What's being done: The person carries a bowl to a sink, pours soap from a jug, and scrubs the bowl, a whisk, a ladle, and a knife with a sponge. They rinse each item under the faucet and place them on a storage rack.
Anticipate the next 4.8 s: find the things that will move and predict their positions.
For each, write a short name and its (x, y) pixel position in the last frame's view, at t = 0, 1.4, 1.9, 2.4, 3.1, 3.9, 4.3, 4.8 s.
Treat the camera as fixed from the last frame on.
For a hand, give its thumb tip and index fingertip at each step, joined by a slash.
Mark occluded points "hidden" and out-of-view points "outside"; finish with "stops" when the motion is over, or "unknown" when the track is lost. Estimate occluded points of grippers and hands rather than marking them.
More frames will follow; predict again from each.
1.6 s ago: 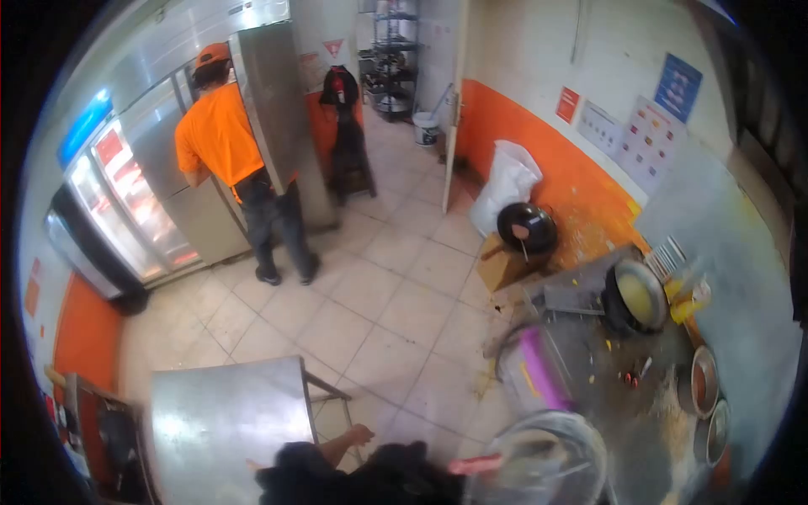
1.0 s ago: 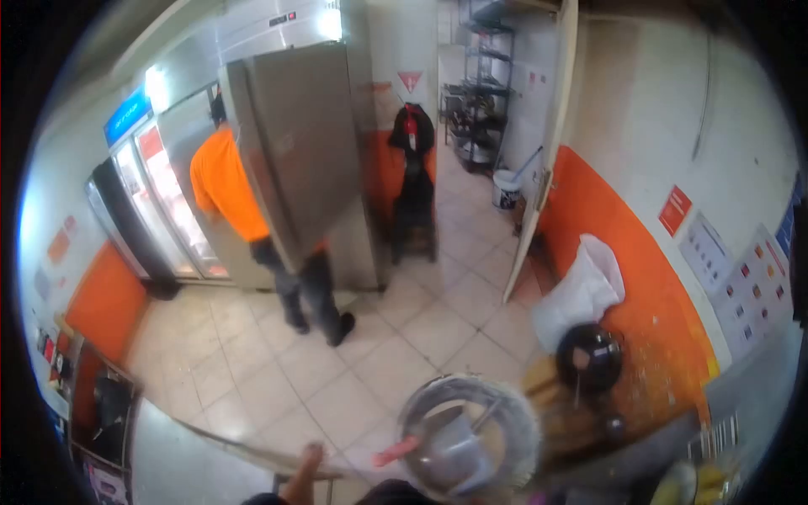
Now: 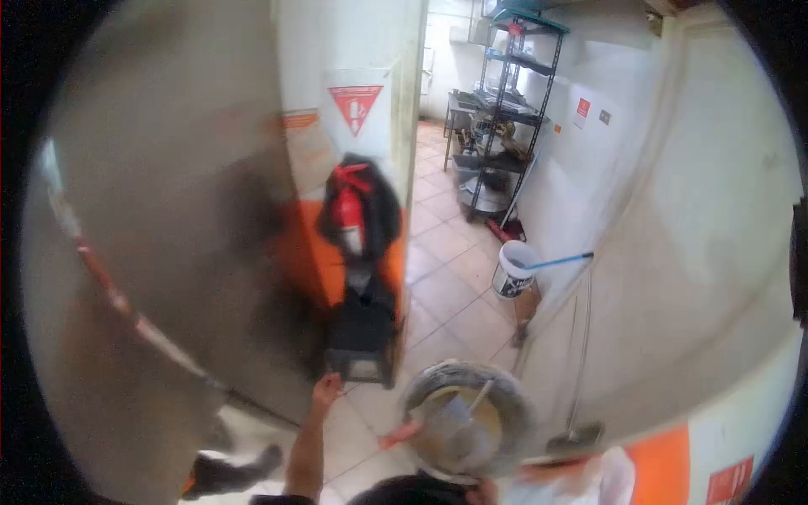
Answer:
large metal mixing bowl: (465, 422) (451, 132) (446, 115) (455, 96) (469, 98) (473, 107) (477, 112) (477, 115)
metal whisk: (476, 401) (452, 137) (449, 120) (458, 100) (474, 103) (478, 113) (479, 118) (478, 121)
red-handled knife: (418, 424) (437, 135) (434, 117) (444, 96) (462, 97) (468, 107) (470, 111) (470, 114)
clear plastic measuring jug: (454, 434) (452, 142) (445, 124) (453, 103) (468, 105) (472, 114) (472, 120) (470, 122)
left hand: (335, 379)/(338, 380) (413, 200)/(416, 204) (400, 139)/(402, 141) (411, 135)/(411, 137) (428, 100)/(427, 102) (457, 97)/(458, 99) (460, 97)/(461, 98) (483, 107)/(485, 107)
right hand: (483, 463)/(476, 457) (464, 146)/(463, 149) (455, 127)/(454, 129) (457, 105)/(458, 107) (468, 104)/(469, 107) (469, 109)/(469, 112) (471, 116)/(472, 118) (475, 119)/(477, 122)

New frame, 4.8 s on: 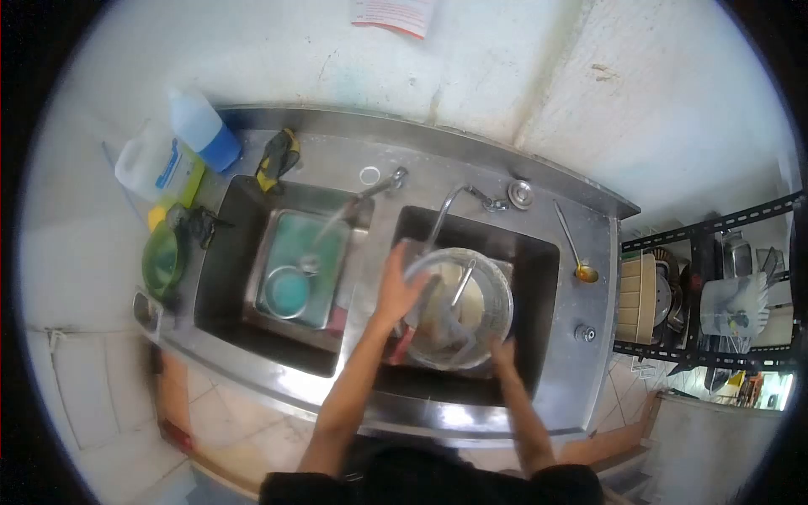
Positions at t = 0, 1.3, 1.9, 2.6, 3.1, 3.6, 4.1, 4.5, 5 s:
large metal mixing bowl: (454, 308) (438, 302) (438, 302) (438, 302) (438, 302) (457, 305) (448, 309) (439, 307) (455, 305)
red-handled knife: (412, 331) (406, 325) (406, 325) (406, 325) (406, 325) (419, 321) (384, 342) stops
flexible faucet with spray head: (347, 207) (347, 207) (352, 219) (405, 218) (398, 233) (379, 222) (403, 231) (435, 214) (388, 229)
curved metal faucet: (444, 208) (485, 243) (453, 219) stops
left hand: (422, 265)/(403, 243) (458, 294)/(458, 274) (350, 222)/(342, 226) (399, 227)/(407, 243) (405, 299)/(396, 279) (405, 344)/(398, 332) (408, 273)/(402, 274) (441, 263)/(431, 257) (278, 294)/(270, 300)
right hand: (492, 327)/(496, 320) (441, 291)/(436, 288) (430, 174)/(433, 153) (406, 153)/(428, 152) (463, 265)/(455, 269) (493, 268)/(496, 263) (448, 322)/(447, 317) (413, 344)/(419, 335) (322, 324)/(330, 309)

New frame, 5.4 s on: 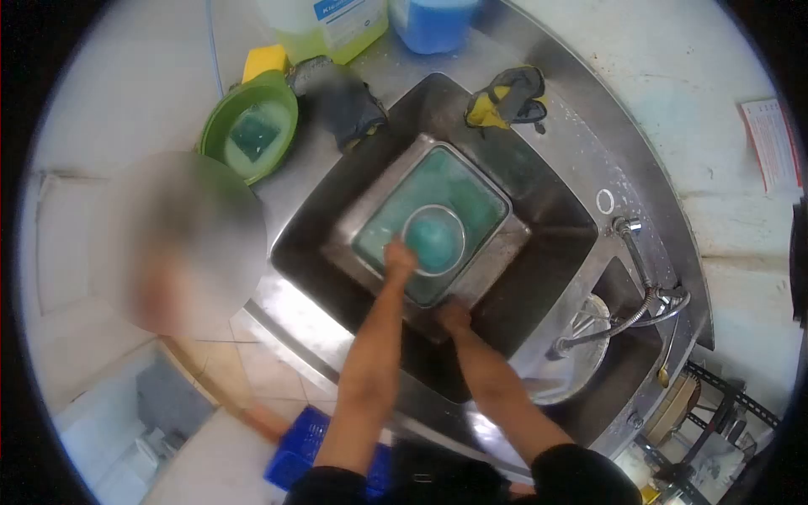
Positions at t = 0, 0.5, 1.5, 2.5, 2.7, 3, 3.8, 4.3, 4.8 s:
small metal soap bowl: (432, 240) (476, 233) (518, 275) (472, 252) (476, 228) (489, 227) (484, 196) (488, 181) (496, 189)
pink sponge: (447, 311) (517, 319) (560, 321) (532, 275) (537, 250) (553, 252) (546, 225) (553, 212) (558, 221)
jug of blue soap: (433, 21) (433, 21) (433, 21) (464, 12) (490, 15) (489, 26) (486, 40) (502, 36) (500, 45)
left hand: (405, 245)/(398, 236) (448, 256)/(448, 238) (493, 300)/(496, 279) outside outside (579, 21)/(552, 1) (565, 78)/(547, 56) (594, 53)/(572, 36) (590, 100)/(565, 72)
right hand: (436, 305)/(447, 297) (519, 332)/(526, 316) (543, 323)/(560, 307) (520, 282)/(537, 266) (519, 256)/(533, 240) (538, 260)/(547, 240) (531, 228)/(542, 209) (539, 211)/(550, 194) (545, 223)/(554, 205)

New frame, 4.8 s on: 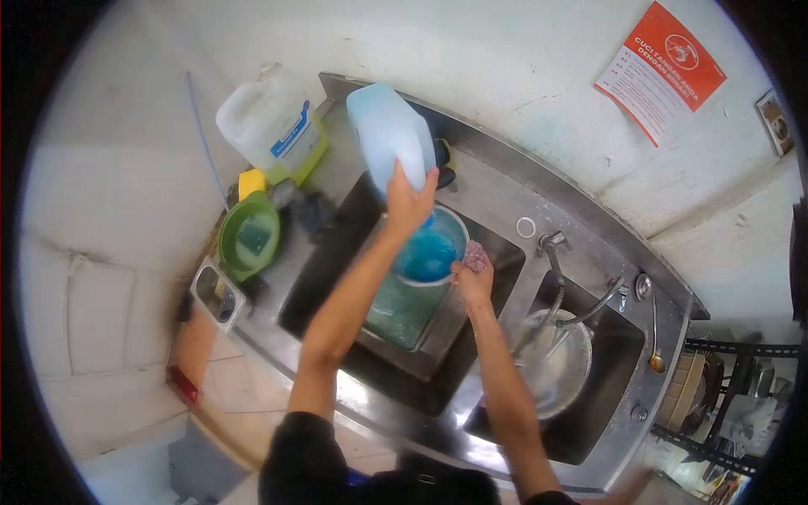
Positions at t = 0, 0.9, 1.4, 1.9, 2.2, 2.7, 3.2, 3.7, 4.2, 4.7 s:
small metal soap bowl: (428, 245) (432, 245) (429, 243) (559, 357) (585, 413) (556, 380) (564, 369) (572, 371) (572, 380) (558, 382)
pink sponge: (475, 256) (479, 260) (485, 256) (604, 392) (607, 441) (577, 404) (583, 392) (588, 393) (586, 401) (579, 399)
jug of blue soap: (391, 143) (390, 138) (374, 116) stops
curved metal faucet: (597, 307) (597, 307) (597, 307) (597, 307) (597, 307) (611, 321) (609, 325) (604, 324) (603, 316) (596, 309)
left hand: (436, 168)/(419, 154) (433, 166)/(419, 160) (366, 43)/(369, 54) (359, 102)/(344, 108) (539, 345)/(533, 331) (603, 357)/(600, 347) (601, 367)/(603, 357) (596, 367)/(598, 356) (596, 367)/(590, 353) (584, 364)/(584, 347)
right hand: (455, 261)/(464, 246) (459, 260)/(468, 246) (463, 260)/(471, 245) (582, 390)/(599, 371) (593, 437)/(605, 427) (569, 401)/(579, 392) (574, 390)/(583, 380) (581, 392)/(591, 383) (579, 397)/(585, 390) (568, 396)/(572, 391)

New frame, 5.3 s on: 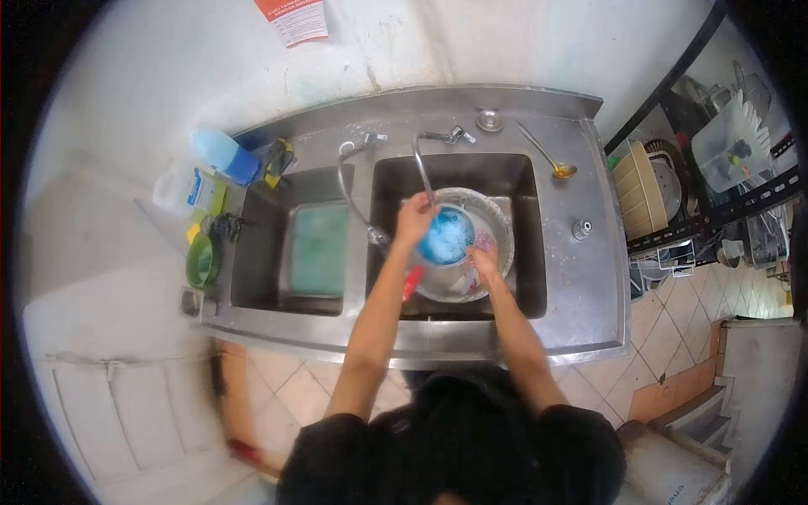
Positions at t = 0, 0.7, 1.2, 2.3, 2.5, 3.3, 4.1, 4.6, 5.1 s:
metal whisk: (456, 222) (456, 222) (456, 222) (456, 222) (460, 234) (447, 222) (439, 247) (451, 244) (455, 250)
small metal soap bowl: (444, 236) (446, 237) (448, 234) (578, 271) (581, 274) (578, 267) stops
pink sponge: (485, 241) (485, 240) (487, 237) (612, 292) (611, 296) (589, 255) (454, 217) (456, 214) (466, 213)
curved metal faucet: (418, 157) (420, 156) (423, 156) (397, 146) stops
left hand: (439, 205)/(433, 193) (443, 208)/(437, 191) (442, 212)/(443, 191) (441, 224)/(440, 221) (465, 221)/(465, 220) (440, 227)/(433, 230) (421, 276)/(417, 269) (437, 266)/(433, 267) (438, 268)/(447, 275)
right hand: (467, 246)/(474, 231) (467, 245)/(472, 231) (470, 243)/(477, 228) (597, 290)/(599, 283) (599, 288)/(606, 282) (582, 256)/(588, 249) (452, 230)/(441, 219) (457, 230)/(449, 218) (468, 230)/(458, 219)

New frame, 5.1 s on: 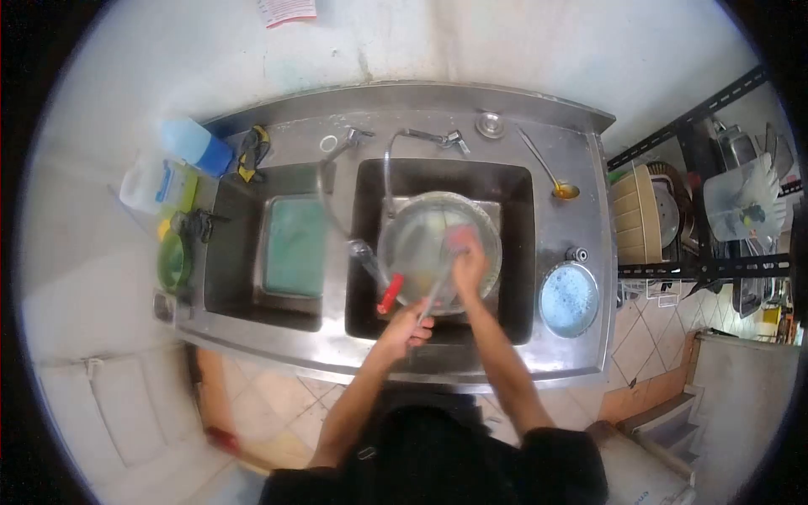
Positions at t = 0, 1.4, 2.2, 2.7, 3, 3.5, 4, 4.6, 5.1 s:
metal whisk: (443, 274) (453, 258) (452, 254) (458, 260) (456, 255) (452, 259) (433, 269) (412, 242) hidden
pink sponge: (460, 237) (447, 267) (435, 278) (443, 282) (443, 278) (433, 281) (434, 284) (474, 309) (457, 261)
left hand: (425, 297)/(434, 302) (430, 304)/(437, 320) (434, 286)/(421, 279) (437, 291)/(427, 286) (439, 311)/(423, 286) (443, 306)/(441, 302) (427, 238)/(429, 246) (383, 213)/(385, 215) (382, 207)/(389, 206)
right hand: (460, 255)/(450, 243) (445, 269)/(442, 265) (437, 287)/(438, 279) (457, 269)/(444, 267) (469, 256)/(447, 256) (441, 260)/(429, 263) (415, 292)/(430, 270) (462, 300)/(467, 301) (442, 251)/(444, 253)

